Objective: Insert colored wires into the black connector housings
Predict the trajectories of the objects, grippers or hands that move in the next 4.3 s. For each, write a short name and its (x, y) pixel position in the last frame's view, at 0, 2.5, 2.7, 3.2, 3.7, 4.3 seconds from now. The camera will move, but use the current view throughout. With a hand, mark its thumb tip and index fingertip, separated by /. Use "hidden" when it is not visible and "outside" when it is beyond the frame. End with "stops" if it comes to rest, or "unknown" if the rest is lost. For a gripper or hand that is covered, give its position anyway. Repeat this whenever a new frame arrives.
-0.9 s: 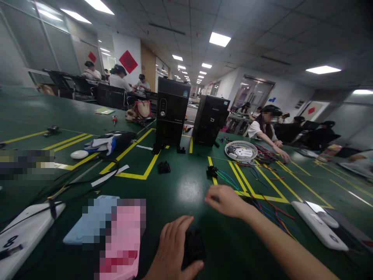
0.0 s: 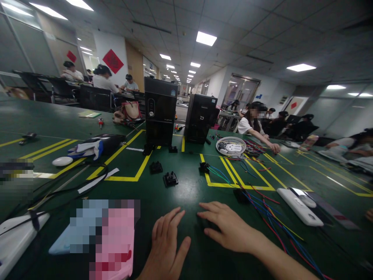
black connector housing with blue wiring: (242, 196) (190, 244) stops
blue wire with metal terminal: hidden (201, 246) (202, 246) (202, 249) (201, 253) (213, 219)
blue wire: hidden (194, 260) (197, 264) (198, 267) (198, 266) (196, 263)
left hand: (180, 235)/(184, 214) (189, 256)/(193, 231) (190, 254)/(194, 231) (189, 256)/(194, 232) (190, 254)/(193, 231) (189, 254)/(192, 228)
right hand: (208, 229)/(199, 211) (205, 252)/(205, 271) (207, 251)/(210, 273) (208, 255)/(213, 270) (206, 257)/(211, 271) (215, 218)/(207, 216)

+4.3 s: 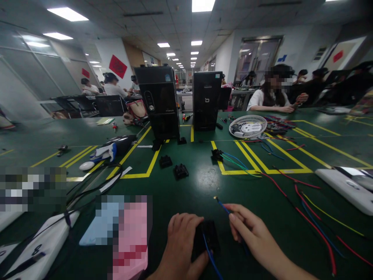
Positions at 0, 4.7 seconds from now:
blue wire with metal terminal: (228, 213) (193, 163)
right hand: (230, 213)/(221, 209) (215, 250)/(217, 264)

